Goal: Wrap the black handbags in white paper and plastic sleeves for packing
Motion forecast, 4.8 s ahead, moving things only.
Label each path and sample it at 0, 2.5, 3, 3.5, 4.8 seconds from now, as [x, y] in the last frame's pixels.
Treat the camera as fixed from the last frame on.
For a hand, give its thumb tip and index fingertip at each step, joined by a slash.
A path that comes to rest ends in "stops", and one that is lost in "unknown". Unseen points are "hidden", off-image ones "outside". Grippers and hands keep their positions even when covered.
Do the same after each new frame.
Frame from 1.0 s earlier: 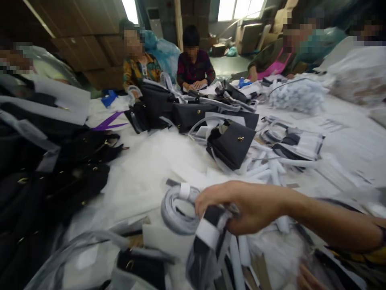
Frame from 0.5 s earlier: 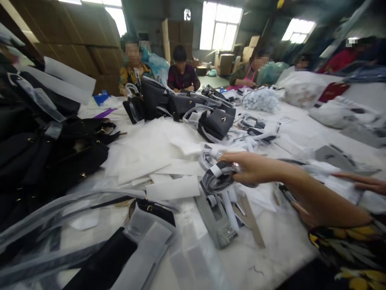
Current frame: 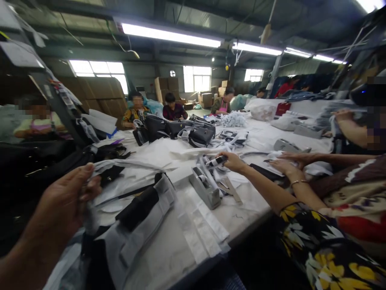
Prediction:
plastic-sleeved handbag strap with buckle: [106, 173] hidden hidden hidden [131, 206]
cardboard band strip: hidden hidden [231, 175] [180, 188] [105, 198]
right hand: [223, 165]/[215, 159] [228, 178]/[229, 177] [230, 179]/[231, 176] [192, 191]/[191, 192] [122, 202]/[134, 213]

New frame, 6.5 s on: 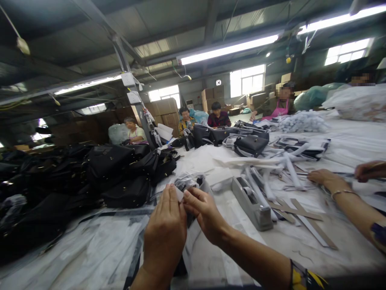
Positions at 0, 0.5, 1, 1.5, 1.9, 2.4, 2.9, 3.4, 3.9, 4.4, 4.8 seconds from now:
black handbag: [188, 238] [188, 238] [188, 238] [188, 238] [188, 238] [188, 238] [188, 238] [188, 238] [182, 243] [194, 236] [195, 227]
plastic-sleeved handbag strap with buckle: [184, 192] [178, 200] [174, 198] [173, 198] [179, 201] [190, 197] [189, 195] [187, 197] [199, 215] [227, 216] [223, 217]
cardboard band strip: [179, 193] [178, 199] [174, 196] [172, 197] [179, 197] [182, 200] [181, 198] [183, 199] [200, 202] [224, 208] [219, 209]
left hand: [184, 206]/[176, 185] [182, 196]/[177, 188] [179, 196]/[172, 189] [179, 198]/[171, 190] [182, 197]/[176, 190] [185, 206]/[181, 194] [183, 204]/[180, 193] [186, 204]/[179, 192] [173, 229]/[170, 209] [181, 201]/[181, 200] [189, 189]/[188, 187]
right hand: [185, 192]/[185, 200] [196, 198]/[192, 195] [257, 192]/[257, 203] [270, 218]/[273, 226] [235, 212]/[232, 217] [183, 202]/[190, 216] [185, 200]/[198, 215] [191, 203]/[201, 179] [199, 193]/[210, 174] [225, 205]/[232, 189] [222, 210]/[221, 196]

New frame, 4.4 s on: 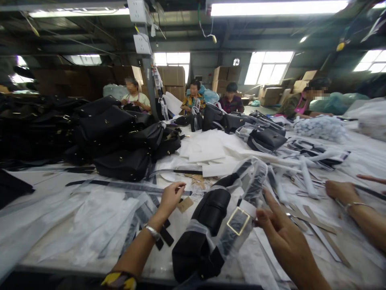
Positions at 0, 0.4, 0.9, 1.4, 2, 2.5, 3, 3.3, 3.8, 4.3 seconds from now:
black handbag: [202, 230] [203, 220] [242, 234] stops
plastic-sleeved handbag strap with buckle: [241, 213] [234, 213] [218, 229] [218, 229] [218, 229] [257, 274] [258, 271] [262, 272] [272, 279] [271, 279]
cardboard band strip: [248, 209] [238, 208] [235, 228] [235, 228] hidden hidden hidden hidden [306, 285] [302, 281]
hang tag with string: hidden hidden [193, 151] [258, 199] outside outside outside outside outside outside
left hand: [186, 186]/[186, 185] [194, 174]/[192, 171] [205, 136]/[201, 141] [275, 138]/[257, 144] [272, 283]/[268, 285] outside outside outside/[276, 279] [293, 285]/[281, 268] outside/[279, 277]
right hand: [257, 209]/[261, 189] [250, 213]/[245, 195] [250, 174]/[241, 164] [240, 174]/[228, 154] outside outside outside outside outside outside

